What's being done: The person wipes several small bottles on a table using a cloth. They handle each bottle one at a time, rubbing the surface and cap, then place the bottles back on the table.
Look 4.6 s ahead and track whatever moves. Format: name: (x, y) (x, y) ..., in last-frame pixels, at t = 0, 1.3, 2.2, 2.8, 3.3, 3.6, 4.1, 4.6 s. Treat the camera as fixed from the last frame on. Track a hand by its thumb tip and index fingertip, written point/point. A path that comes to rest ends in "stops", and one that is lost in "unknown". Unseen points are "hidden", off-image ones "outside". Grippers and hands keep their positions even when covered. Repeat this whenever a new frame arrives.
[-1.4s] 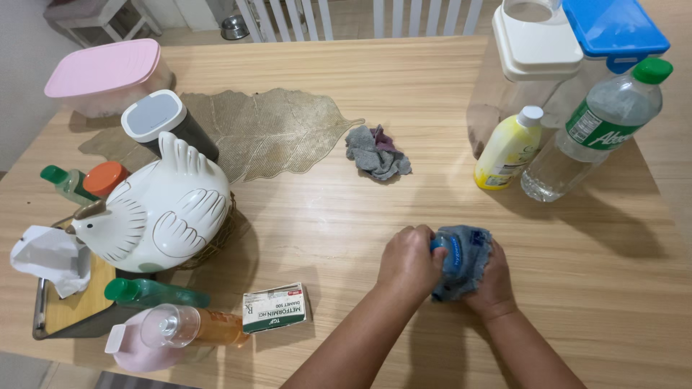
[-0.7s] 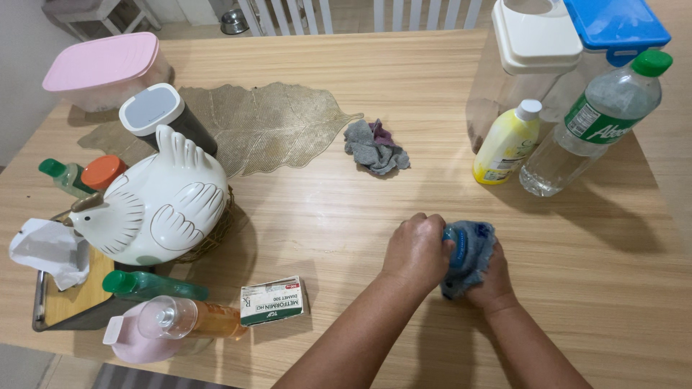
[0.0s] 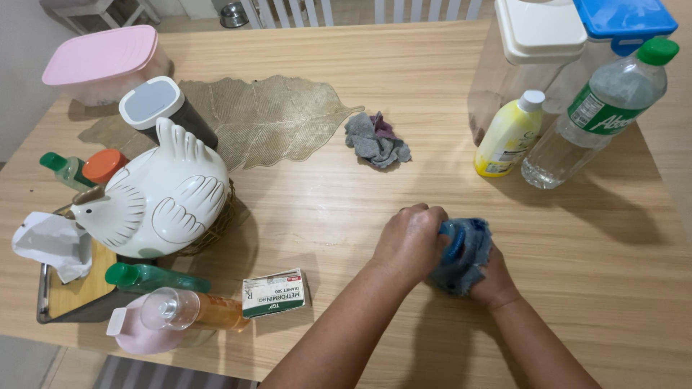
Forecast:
clear blue bottle with blue cap: (450, 241) (444, 213) (456, 203) (443, 209) (443, 209) (443, 209) (439, 199) (436, 192)
blue-gray and teal cloth: (467, 256) (452, 242) (463, 221) (478, 212) (467, 203) (472, 206) (468, 207) (456, 232)
left hand: (445, 239)/(441, 226) (438, 209)/(424, 185) (443, 234)/(441, 203) (442, 229)/(444, 199) (435, 230)/(443, 202) (441, 225)/(441, 195) (432, 219)/(432, 190) (430, 191)/(419, 175)
right hand: (447, 256)/(450, 241) (437, 229)/(439, 206) (439, 208)/(437, 198) (478, 198)/(467, 188) (477, 192)/(465, 183) (478, 192)/(463, 179) (467, 210)/(463, 190) (420, 217)/(432, 194)

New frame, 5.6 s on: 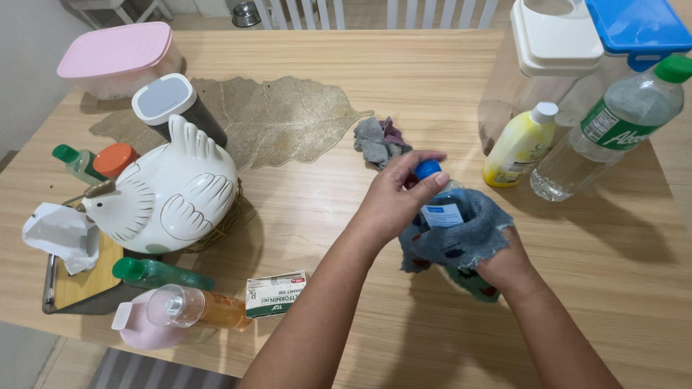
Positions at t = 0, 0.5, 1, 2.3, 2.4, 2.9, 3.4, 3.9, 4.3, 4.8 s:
clear blue bottle with blue cap: (442, 209) (459, 191) (461, 191) (468, 174) (466, 190) (463, 173) (450, 194) (453, 179) (454, 183) (465, 181)
blue-gray and teal cloth: (463, 240) (494, 201) (494, 209) (532, 202) (528, 210) (527, 188) (507, 232) (520, 215) (508, 217) (527, 225)
left hand: (450, 175)/(445, 159) (489, 186)/(459, 188) (495, 177)/(464, 186) (536, 150)/(498, 177) (518, 141)/(485, 174) (536, 138)/(497, 173) (432, 100)/(451, 138) (427, 97)/(445, 136) (465, 90)/(466, 129) (438, 82)/(444, 113)
right hand: (434, 237)/(434, 207) (446, 207)/(463, 186) (446, 227)/(467, 190) (494, 220)/(508, 179) (496, 222)/(505, 192) (484, 208)/(500, 172) (497, 230)/(491, 189) (542, 182)/(522, 181) (544, 180)/(504, 174) (563, 196)/(525, 185)

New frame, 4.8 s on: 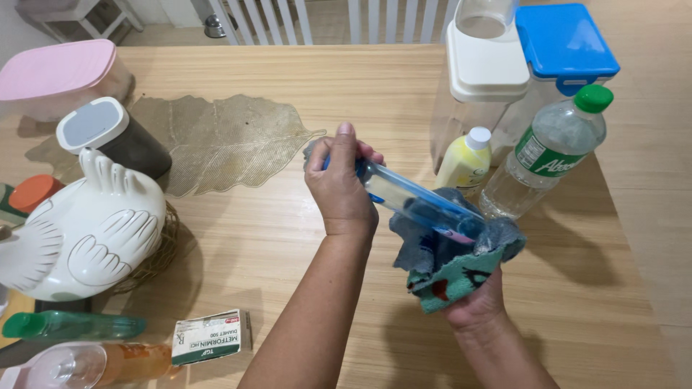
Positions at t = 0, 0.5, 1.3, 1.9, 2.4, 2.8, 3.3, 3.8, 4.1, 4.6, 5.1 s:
clear blue bottle with blue cap: (416, 202) (476, 205) (494, 194) (492, 191) (478, 208) stops
blue-gray and teal cloth: (454, 259) (471, 260) (475, 279) (485, 253) (407, 233) (304, 259) (184, 326) (162, 327) (157, 324) (264, 260) (370, 242)
orange spray bottle with clear cap: (114, 365) (114, 365) (114, 365) (114, 365) (114, 365) (114, 365) (116, 355) (119, 345) (113, 336) (234, 263) (345, 233)
left hand: (343, 123)/(353, 153) (480, 174)/(457, 160) (511, 197)/(495, 170) (513, 202)/(475, 165) (394, 214)/(377, 201) (273, 259)/(256, 241) outside/(76, 350) (81, 373)/(67, 341) (66, 381)/(56, 343) (211, 295)/(197, 252) (335, 278)/(320, 217)
right hand: (486, 230)/(451, 217) (483, 227)/(462, 229) (474, 259)/(458, 259) (467, 245)/(452, 235) (387, 250)/(392, 211) (295, 290)/(292, 245) (181, 359)/(174, 314) (125, 388)/(140, 326) (114, 372)/(110, 330) (225, 297)/(229, 251) (335, 264)/(340, 229)

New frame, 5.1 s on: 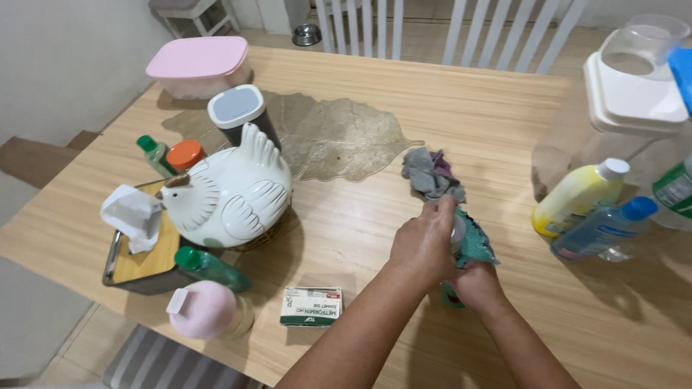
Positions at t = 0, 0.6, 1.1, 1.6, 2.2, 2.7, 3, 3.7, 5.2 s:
blue-gray and teal cloth: (472, 246) (447, 227) (459, 220) (450, 224) (461, 223) (467, 232) (461, 225) (478, 260) (488, 253)
orange spray bottle with clear cap: (456, 232) (434, 276) (436, 253) (435, 257) (439, 267) (435, 253) (436, 251) (452, 240) hidden
left hand: (450, 269)/(445, 211) (453, 250)/(447, 231) (454, 259)/(447, 225) (450, 261)/(442, 232) (459, 261)/(446, 230) (456, 260)/(446, 225) (453, 261)/(445, 227) (451, 265)/(434, 201) (485, 259)/(466, 221)
right hand: (434, 261)/(442, 229) (433, 259)/(440, 221) (460, 214)/(452, 211) (439, 211)/(436, 204) (436, 232)/(441, 216) (460, 245)/(463, 213) (458, 214)/(457, 207) (459, 260)/(461, 244) (434, 253)/(449, 235)

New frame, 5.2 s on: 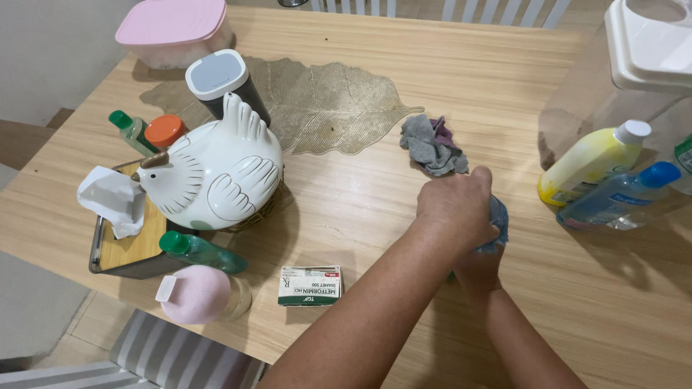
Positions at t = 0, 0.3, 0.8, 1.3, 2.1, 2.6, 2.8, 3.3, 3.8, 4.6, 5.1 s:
blue-gray and teal cloth: (495, 225) (480, 253) (503, 223) (426, 234) (464, 258) (507, 220) (502, 232) (485, 279) (493, 280) (532, 255) (561, 295)
orange spray bottle with clear cap: hidden (494, 214) hidden hidden (475, 218) (483, 206) (486, 207) (497, 215) (504, 216) (567, 200) (609, 217)
left hand: (493, 233)/(472, 192) (494, 233)/(472, 189) (497, 218)/(465, 195) (504, 210)/(466, 199) (495, 249)/(456, 201) (522, 234)/(486, 195) (520, 224)/(491, 196) (533, 223)/(500, 208) (538, 211)/(500, 207) (598, 178)/(535, 178) (635, 174)/(574, 181)
right hand: (437, 226)/(453, 207) (431, 239)/(452, 216) (425, 234)/(450, 204) (423, 246)/(439, 215) (430, 243)/(446, 215) (456, 217)/(463, 200) (448, 236)/(465, 205) (497, 256)/(475, 239) (503, 253)/(476, 235) (519, 259)/(527, 219) (616, 246)/(559, 230)

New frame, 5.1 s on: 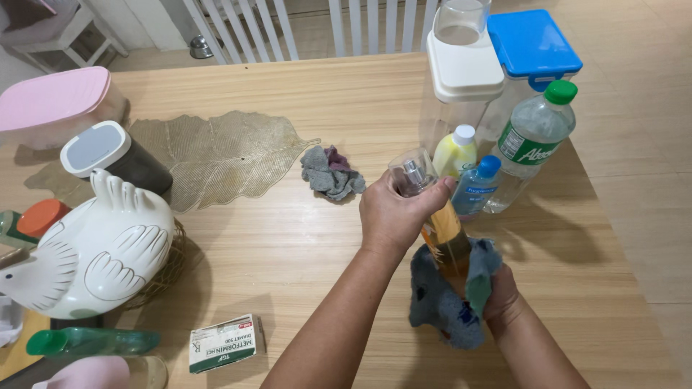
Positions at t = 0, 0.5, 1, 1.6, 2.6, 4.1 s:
blue-gray and teal cloth: (454, 294) (445, 283) (437, 256) (439, 243) (362, 263) (153, 368)
orange spray bottle with clear cap: (441, 225) (433, 216) (415, 161) (419, 128) (407, 148) hidden
left hand: (453, 183)/(424, 195) (453, 195)/(422, 188) (441, 161)/(406, 155) (445, 137)/(410, 119) (352, 223)/(350, 229) outside
right hand: (481, 240)/(443, 234) (470, 237)/(446, 234) (438, 251)/(433, 241) (448, 254)/(437, 233) (385, 247)/(380, 238) (166, 339)/(137, 349)

